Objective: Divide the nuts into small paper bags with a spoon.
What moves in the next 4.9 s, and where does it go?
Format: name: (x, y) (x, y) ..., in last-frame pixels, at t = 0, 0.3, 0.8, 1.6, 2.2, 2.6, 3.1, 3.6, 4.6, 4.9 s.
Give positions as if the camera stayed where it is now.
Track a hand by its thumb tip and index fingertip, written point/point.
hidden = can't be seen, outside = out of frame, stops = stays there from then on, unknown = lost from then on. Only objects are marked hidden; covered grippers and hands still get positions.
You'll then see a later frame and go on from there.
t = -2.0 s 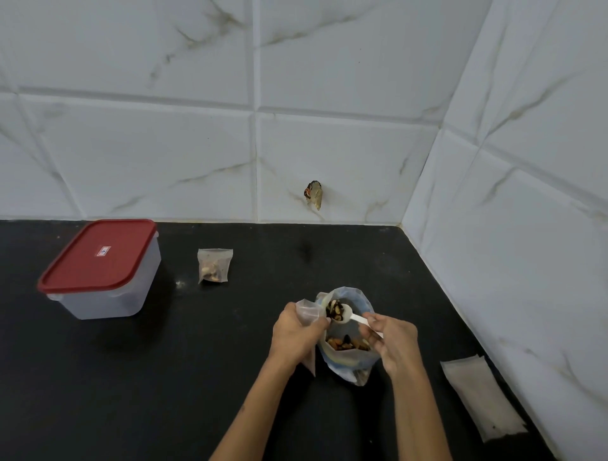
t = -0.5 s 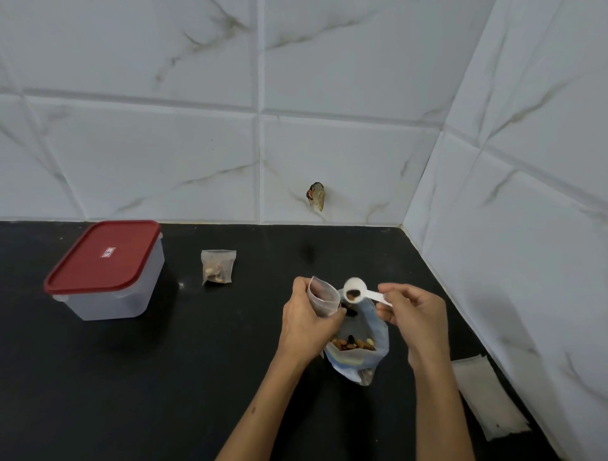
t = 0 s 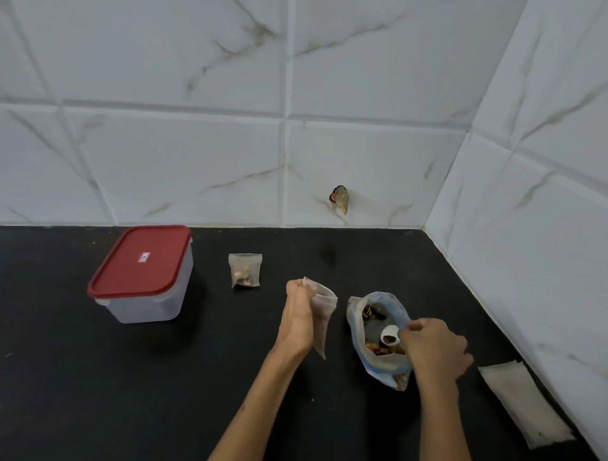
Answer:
white plastic spoon: (397, 337) (408, 343) stops
small translucent bag: (320, 314) (291, 300) (242, 294) (240, 297) (242, 315) (242, 318) (244, 300) (246, 286) stops
left hand: (310, 280)/(321, 290) (284, 278)/(287, 273) (240, 269)/(247, 269) (238, 271)/(242, 274) (241, 291)/(245, 290) (240, 296)/(242, 300) (235, 282)/(238, 282) (229, 270)/(234, 269) (242, 254)/(219, 252) (242, 254)/(219, 250)
right hand: (402, 331)/(410, 328) (303, 286)/(306, 277) (262, 271)/(256, 273) (260, 271)/(253, 275) (246, 293)/(242, 295) (255, 297)/(251, 300) (259, 279)/(256, 283) (260, 267)/(256, 269) (254, 253)/(258, 257) (255, 252)/(257, 258)

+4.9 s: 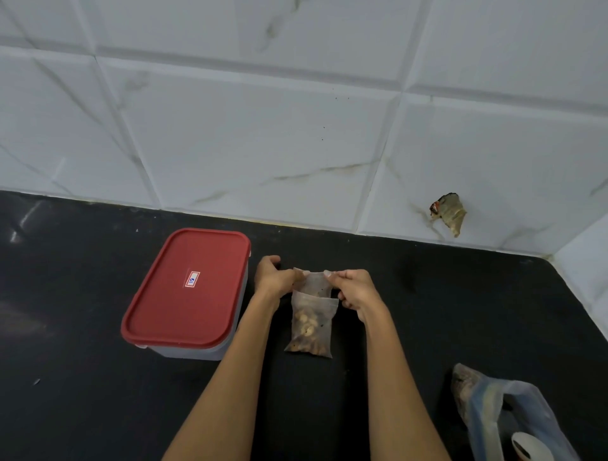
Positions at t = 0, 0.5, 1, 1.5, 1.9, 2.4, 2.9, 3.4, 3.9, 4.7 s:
small translucent bag: hidden hidden hidden hidden hidden hidden outside outside outside (408, 436)
left hand: (307, 273)/(277, 259) (305, 272)/(276, 262) (295, 273)/(277, 263) (292, 264)/(287, 254) (390, 300)/(392, 288) outside outside outside outside (418, 457)/(416, 376)
right hand: (325, 273)/(326, 279) (325, 276)/(326, 278) (333, 278)/(329, 277) (349, 271)/(355, 264) (439, 309)/(432, 298) outside outside outside outside (436, 453)/(411, 458)

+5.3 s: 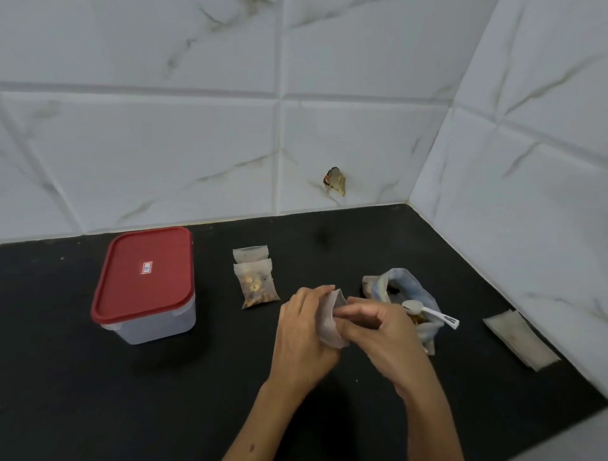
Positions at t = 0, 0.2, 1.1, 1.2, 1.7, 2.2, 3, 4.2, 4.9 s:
white plastic spoon: (428, 312) (428, 309) (427, 299) (420, 307) (408, 312) (414, 305) (450, 282) (402, 295) (408, 315)
small translucent bag: (330, 319) (340, 317) (382, 329) (381, 331) (389, 330) (395, 325) (426, 292) (378, 319) (385, 313)
left hand: (348, 329)/(334, 286) (359, 327)/(340, 293) (403, 311)/(376, 314) (399, 311)/(376, 317) (403, 314)/(393, 313) (417, 314)/(390, 309) (441, 290)/(419, 273) (402, 294)/(387, 304) (409, 308)/(396, 299)
right hand: (330, 326)/(326, 312) (394, 308)/(399, 292) (436, 306)/(427, 293) (431, 307)/(420, 298) (426, 307)/(419, 308) (436, 314)/(423, 310) (473, 284)/(459, 282) (417, 294)/(406, 298) (420, 312)/(414, 312)

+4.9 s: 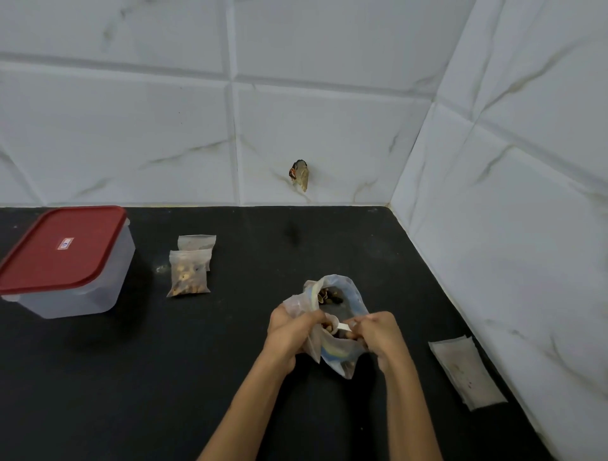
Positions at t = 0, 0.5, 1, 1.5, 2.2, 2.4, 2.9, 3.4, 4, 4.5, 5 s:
white plastic spoon: (343, 327) (353, 313) (343, 289) (323, 287) (355, 300) (357, 316) (360, 331) (374, 335) (355, 353) (357, 345) (354, 344)
small translucent bag: (304, 321) (306, 309) (313, 302) (299, 297) (295, 303) (293, 337) (306, 343) (309, 351) (312, 354) stops
left hand: (330, 319)/(321, 308) (336, 315)/(301, 297) (334, 308)/(310, 285) (322, 303)/(298, 278) (315, 310)/(292, 290) (331, 322)/(310, 319) (327, 338)/(326, 330) (329, 337)/(324, 332) (330, 345)/(324, 338) (330, 350)/(324, 336) (333, 352)/(306, 341)
right hand: (354, 326)/(345, 325) (363, 319)/(354, 314) (350, 290)/(338, 280) (334, 293)/(323, 284) (361, 298)/(357, 287) (359, 319)/(358, 308) (371, 321)/(371, 326) (380, 326)/(376, 324) (366, 348)/(362, 337) (366, 350)/(358, 332) (362, 352)/(357, 334)

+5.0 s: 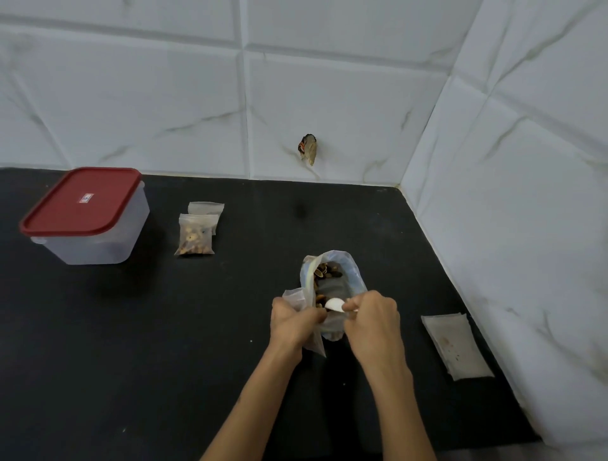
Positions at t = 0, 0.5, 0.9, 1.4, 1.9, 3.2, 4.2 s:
white plastic spoon: (343, 307) (334, 309) (359, 286) (337, 302) (346, 300) (358, 266) (342, 286)
small translucent bag: (303, 318) (304, 316) (298, 316) (299, 314) (300, 313) (330, 267) (306, 258)
left hand: (323, 314)/(299, 303) (333, 318)/(310, 300) (333, 297)/(310, 295) (318, 312)/(319, 297) (334, 304)/(304, 289) (354, 270)/(330, 249) (343, 246)/(311, 243)
right hand: (350, 314)/(347, 299) (342, 311)/(341, 309) (364, 289)/(360, 278) (348, 296)/(347, 298) (353, 304)/(345, 298) (362, 265)/(355, 258) (349, 289)/(341, 282)

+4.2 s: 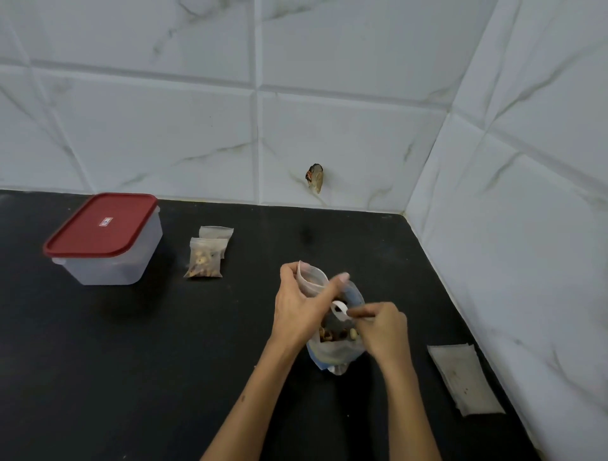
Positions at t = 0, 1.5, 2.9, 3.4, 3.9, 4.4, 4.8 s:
white plastic spoon: (347, 313) (333, 333) stops
small translucent bag: (312, 284) (171, 276) (172, 289) (183, 283) (185, 279) (180, 286) (183, 295)
left hand: (347, 273)/(317, 269) (174, 254)/(183, 252) (164, 272)/(167, 272) (161, 260)/(168, 262) (176, 264)/(192, 263) (180, 267)/(187, 264) (177, 271)/(185, 274)
right hand: (353, 316)/(346, 308) (177, 254)/(172, 250) (189, 271)/(187, 274) (203, 262)/(196, 265) (204, 258)/(196, 260) (179, 266)/(184, 263) (189, 275)/(189, 275)

